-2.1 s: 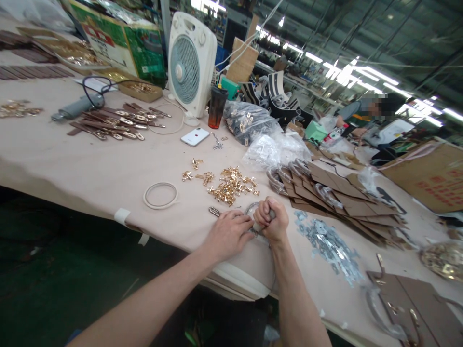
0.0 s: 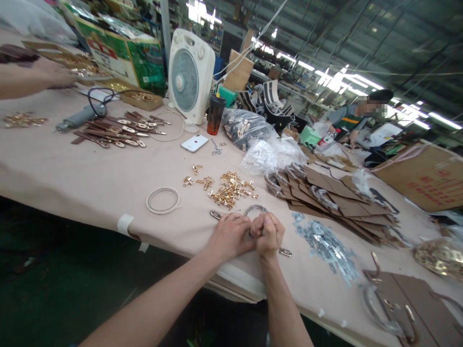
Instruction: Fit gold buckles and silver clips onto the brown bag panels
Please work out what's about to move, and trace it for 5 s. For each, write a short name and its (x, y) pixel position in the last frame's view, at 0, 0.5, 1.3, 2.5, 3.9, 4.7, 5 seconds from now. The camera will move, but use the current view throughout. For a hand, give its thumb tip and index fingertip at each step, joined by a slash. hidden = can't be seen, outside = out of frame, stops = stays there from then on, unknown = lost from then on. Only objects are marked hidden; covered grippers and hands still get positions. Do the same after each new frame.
brown bag panel with beige lining and handle: (244, 263) (245, 266) (249, 262) (243, 262) (248, 263) (280, 300) (277, 308)
tape-wrapped cylindrical pressing tool: (260, 229) (303, 247) (276, 237) (268, 222) (310, 241) stops
left hand: (255, 245)/(256, 231) (245, 240)/(248, 228) (260, 240)/(261, 225) (261, 246)/(258, 229) (257, 250)/(256, 232) (251, 285)/(257, 292) (247, 288)/(253, 293)
right hand: (268, 219)/(263, 234) (326, 229)/(314, 242) (258, 237)/(256, 226) (269, 205)/(266, 222) (302, 222)/(299, 231) (274, 278)/(263, 280) (271, 275)/(261, 277)

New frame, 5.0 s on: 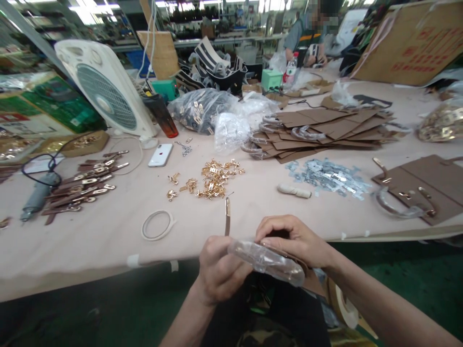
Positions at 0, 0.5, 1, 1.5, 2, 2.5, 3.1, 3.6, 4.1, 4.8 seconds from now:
brown bag panel with beige lining and handle: (279, 268) (268, 255) (265, 232) (262, 226) (263, 231) (257, 233) stops
tape-wrapped cylindrical pressing tool: (294, 191) (294, 191) (294, 191) (294, 191) (293, 186) (253, 188) (235, 195) stops
left hand: (245, 266)/(253, 267) (249, 257)/(252, 256) (260, 215)/(253, 202) (243, 208)/(233, 192) (247, 213)/(246, 195) (242, 212)/(246, 197) (244, 208)/(246, 204) (245, 208)/(247, 205) (250, 211)/(245, 198) (250, 211)/(246, 199)
right hand: (263, 243)/(258, 248) (269, 238)/(263, 244) (287, 227)/(276, 207) (280, 205)/(278, 195) (294, 189)/(292, 183) (266, 166)/(257, 171) (248, 169)/(250, 179) (244, 169)/(245, 181) (249, 178)/(248, 191) (240, 176)/(240, 190)

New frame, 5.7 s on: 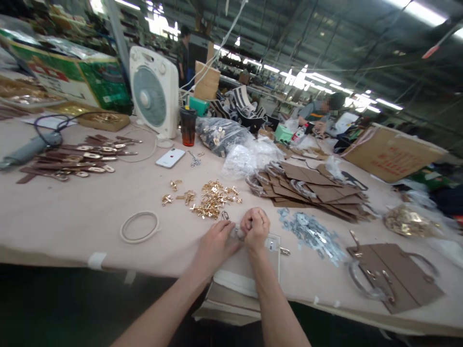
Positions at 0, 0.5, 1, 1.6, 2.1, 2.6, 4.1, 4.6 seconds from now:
brown bag panel with beige lining and handle: (239, 269) (246, 269) (245, 269) (254, 268) stops
tape-wrapped cylindrical pressing tool: (246, 228) (294, 227) (292, 243) stops
strip of white tape: (96, 260) (96, 260) (96, 260) (96, 260) (96, 260) (92, 266) (163, 303) (170, 304)
left hand: (238, 242)/(237, 227) (238, 240)/(233, 220) (235, 243)/(234, 222) (237, 237)/(235, 215) (135, 273)/(126, 263) (79, 270)/(78, 263) (151, 306)/(168, 257) (166, 306)/(183, 276)
right hand: (255, 208)/(252, 222) (291, 217)/(291, 218) (273, 277)/(285, 260) (274, 245)/(283, 232) unknown

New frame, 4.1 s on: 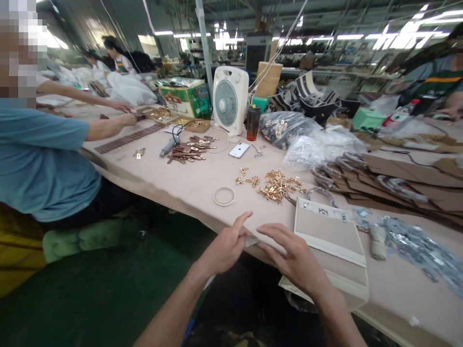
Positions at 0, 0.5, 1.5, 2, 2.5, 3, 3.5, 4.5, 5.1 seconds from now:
strip of white tape: (250, 240) (253, 244) (251, 245) (256, 248) (259, 241) (264, 240) (264, 244) (261, 246) (259, 245)
left hand: (244, 238)/(252, 213) (254, 241)/(263, 227) (258, 238)/(253, 243) (265, 240)/(260, 247) (263, 237)/(262, 232) (259, 238)/(263, 216) (264, 239)/(271, 227) (269, 240)/(265, 241) (264, 239)/(263, 240)
right hand: (263, 245)/(256, 233) (261, 244)/(253, 241) (349, 225)/(344, 227) (348, 212)/(345, 216) (340, 213)/(340, 208) (318, 217)/(317, 209) (270, 240)/(267, 242) (336, 203)/(332, 208) (323, 200)/(320, 205)

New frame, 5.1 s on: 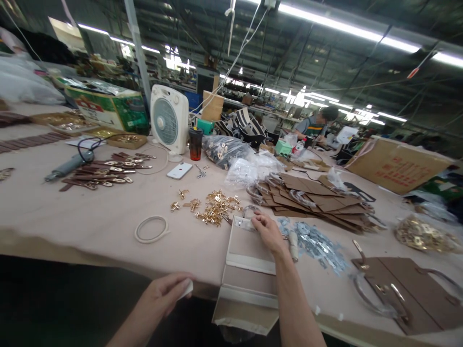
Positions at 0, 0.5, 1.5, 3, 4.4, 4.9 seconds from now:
strip of white tape: (187, 289) (186, 287) (191, 277) (189, 298) (174, 346) outside
left hand: (190, 280)/(194, 279) (190, 279)/(194, 278) (186, 279)/(190, 240) (193, 287)/(197, 293) (178, 345)/(191, 329) outside
right hand: (252, 219)/(251, 224) (240, 218)/(239, 223) (240, 230)/(241, 221) (267, 221)/(265, 222) (162, 258)/(163, 259) (154, 266)/(150, 268)

